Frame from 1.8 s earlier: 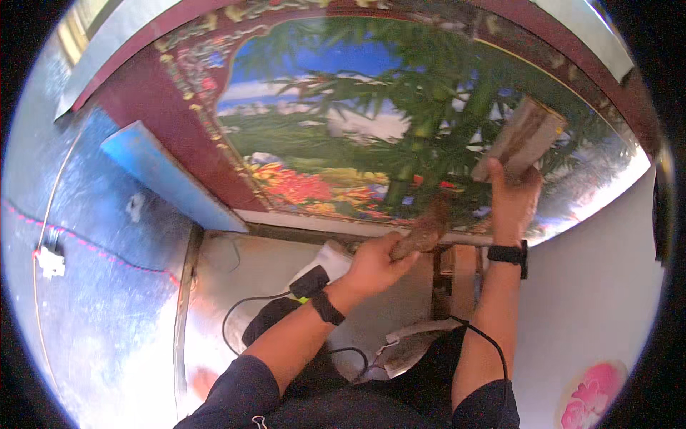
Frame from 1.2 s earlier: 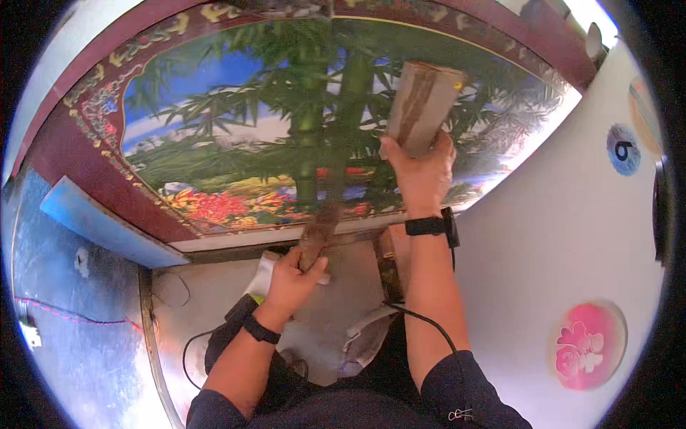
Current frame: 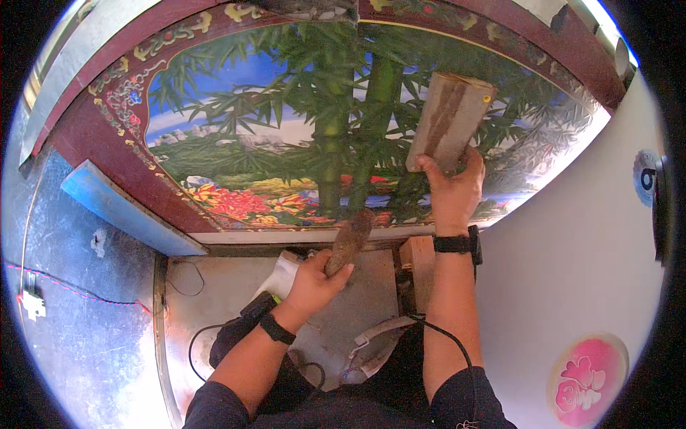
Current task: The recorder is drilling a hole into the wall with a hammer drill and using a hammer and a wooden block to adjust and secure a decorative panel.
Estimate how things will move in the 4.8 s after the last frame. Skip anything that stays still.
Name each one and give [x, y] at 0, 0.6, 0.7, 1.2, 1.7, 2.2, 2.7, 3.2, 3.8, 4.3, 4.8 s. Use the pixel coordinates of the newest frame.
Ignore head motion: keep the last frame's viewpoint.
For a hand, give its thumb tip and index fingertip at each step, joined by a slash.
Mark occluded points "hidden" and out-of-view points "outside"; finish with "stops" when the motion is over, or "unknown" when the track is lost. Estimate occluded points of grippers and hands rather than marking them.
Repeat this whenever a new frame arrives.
rusty hammer with wooden handle: [345, 247] [355, 264] [359, 263] [369, 240] [372, 226] [377, 214] [375, 216] [382, 214] [379, 211] [379, 207] [377, 203]
wooden block with yellow dot: [450, 123] [446, 123] [444, 122] [441, 121] [434, 122] [434, 116] [431, 122] [431, 125] [429, 131] [431, 133] [434, 130]
left hand: [350, 267]/[341, 258] [361, 275]/[350, 265] [365, 274]/[355, 262] [372, 255]/[355, 240] [373, 237]/[356, 220] [379, 226]/[362, 211] [378, 229]/[359, 214] [384, 227]/[363, 214] [383, 225]/[359, 213] [380, 220]/[362, 203] [375, 220]/[359, 188]
right hand: [420, 160]/[466, 147] [444, 162]/[462, 147] [444, 161]/[462, 147] [439, 159]/[459, 149] [431, 157]/[453, 146] [431, 156]/[453, 143] [430, 158]/[452, 144] [431, 154]/[454, 143] [429, 156]/[451, 141] [474, 162]/[465, 159] [441, 165]/[434, 161]

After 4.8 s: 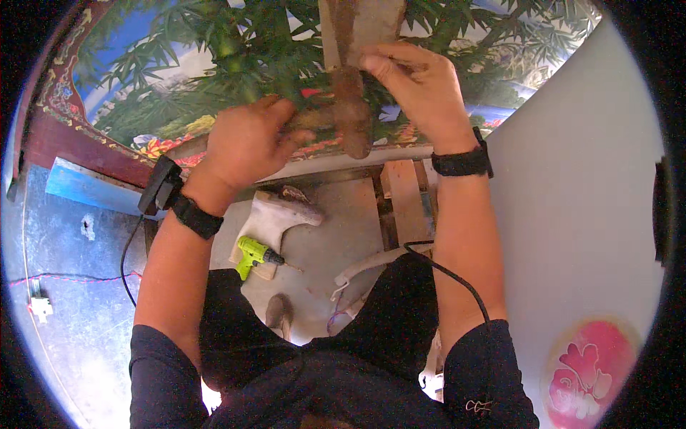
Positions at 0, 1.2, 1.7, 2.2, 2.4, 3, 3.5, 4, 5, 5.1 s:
rusty hammer with wooden handle: [309, 119] [300, 132] [285, 198] [306, 192] [305, 190] [312, 195] [321, 228] [325, 234] [331, 249] [322, 213]
left hand: [307, 138]/[287, 106] [292, 148]/[273, 129] [290, 216]/[273, 196] [317, 210]/[298, 185] [319, 210]/[298, 184] [318, 221]/[303, 189] [322, 241]/[309, 203] [325, 246]/[315, 210] [321, 249]/[312, 212] [316, 237]/[307, 201]
right hand: [372, 58]/[370, 58] [344, 81]/[340, 71] [343, 90]/[333, 75] [347, 90]/[333, 74] [345, 90]/[332, 75] [342, 89]/[331, 78] [343, 91]/[332, 77] [344, 88]/[331, 77] [342, 88]/[330, 76] [338, 90]/[330, 75]

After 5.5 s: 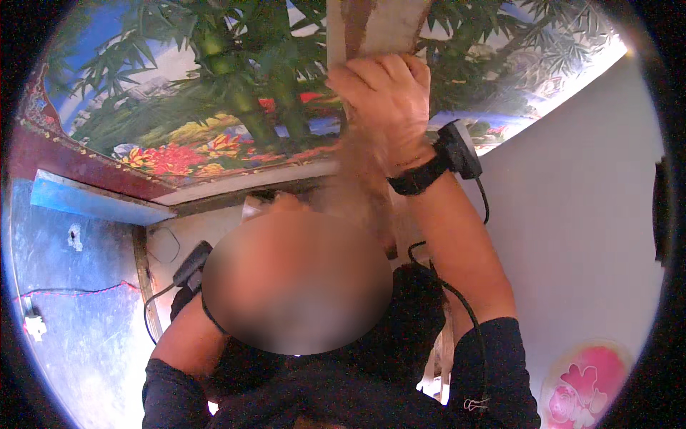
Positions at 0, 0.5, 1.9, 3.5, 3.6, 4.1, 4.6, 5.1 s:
rusty hammer with wooden handle: [348, 204] [334, 263] [320, 250] [239, 226] [235, 227] [243, 230] stops
wooden block with yellow dot: [376, 26] [375, 24] [420, 28] [418, 16] [418, 16] [425, 7] [473, 3] [493, 4]
left hand: [328, 270]/[315, 230] [341, 285]/[323, 245] [328, 270]/[308, 242] [243, 235]/[230, 230] [234, 236]/[220, 232] [244, 238]/[231, 234] stops
right hand: [351, 95]/[336, 80] [342, 98]/[333, 81] [416, 89]/[417, 78] [347, 202]/[355, 196] [352, 155]/[374, 142] [394, 14]/outside [459, 26]/outside [473, 28]/outside

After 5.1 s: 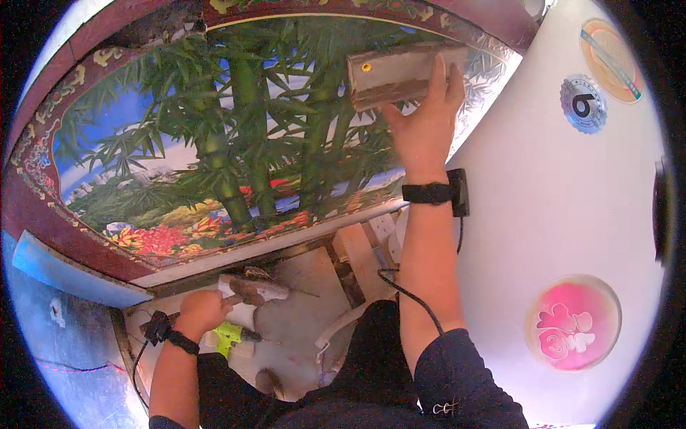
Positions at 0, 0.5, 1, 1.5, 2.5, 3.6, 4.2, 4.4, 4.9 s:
rusty hammer with wooden handle: [230, 300] [232, 300] [230, 301] [230, 301] [232, 300] [191, 313] [192, 330] [193, 334] [191, 344]
wooden block with yellow dot: [405, 77] [397, 82] [350, 97] [346, 99] [331, 105] [340, 111] stops
left hand: [230, 308]/[217, 307] [230, 311]/[218, 307] [230, 311]/[218, 308] [229, 310]/[218, 308] [231, 310]/[220, 307] [194, 321]/[183, 321] [193, 337]/[188, 338] [193, 343]/[188, 343] [187, 361]/[185, 353]
right hand: [389, 107]/[446, 61] [385, 108]/[431, 56] [335, 116]/[372, 54] [322, 117]/[371, 58] [306, 95]/[362, 48] [340, 125]/[406, 82] [388, 245]/[404, 214] [390, 259]/[408, 232] [380, 274]/[393, 248]

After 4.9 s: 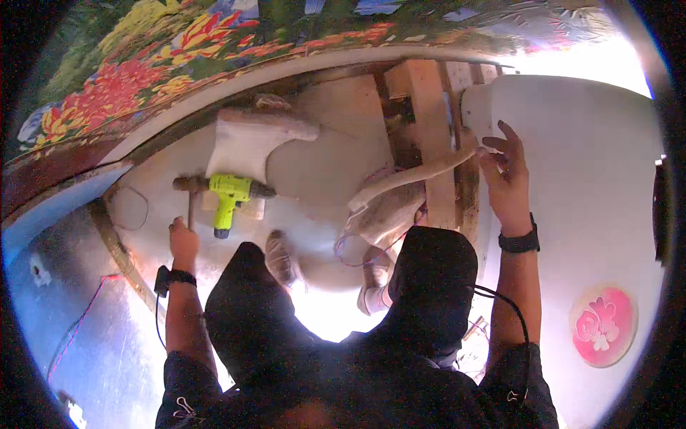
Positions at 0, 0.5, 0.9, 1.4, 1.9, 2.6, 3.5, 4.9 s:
rusty hammer with wooden handle: [192, 207] [201, 218] stops
left hand: [188, 228]/[185, 219] [195, 287]/[191, 270] [225, 358]/[222, 342] [229, 394]/[225, 373] [336, 411]/[345, 386] [465, 380]/[474, 352] [497, 398]/[500, 384] [506, 349]/[513, 340]
right hand: [481, 154]/[500, 125] [451, 255]/[465, 220] [440, 368]/[449, 344] [427, 405]/[427, 389] [437, 423]/[433, 411] outside [466, 421]/[460, 415] [494, 361]/[488, 358]

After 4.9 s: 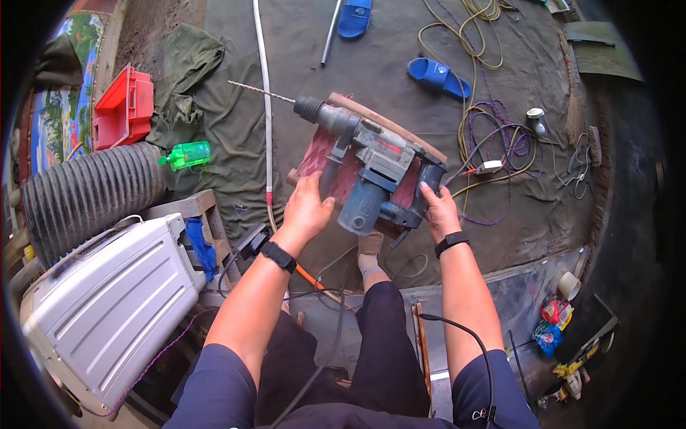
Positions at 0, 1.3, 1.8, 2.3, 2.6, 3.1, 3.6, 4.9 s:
gray and blue hammer drill: [375, 159] [244, 407] [204, 403] [190, 417] [173, 428] [152, 426] [155, 413] [158, 357]
left hand: [330, 198]/[317, 173] [278, 380]/[272, 368] [240, 385]/[247, 381] [213, 399]/[222, 398] [198, 411]/[203, 411] [175, 418]/[169, 410] [165, 403]/[165, 389] [153, 352]/[155, 342]
right hand: [422, 185]/[428, 182] outside/[318, 403] [192, 408]/[192, 396] [184, 425]/[180, 415] outside/[163, 424] outside/[154, 422] [166, 425]/[162, 415] [189, 368]/[184, 360]

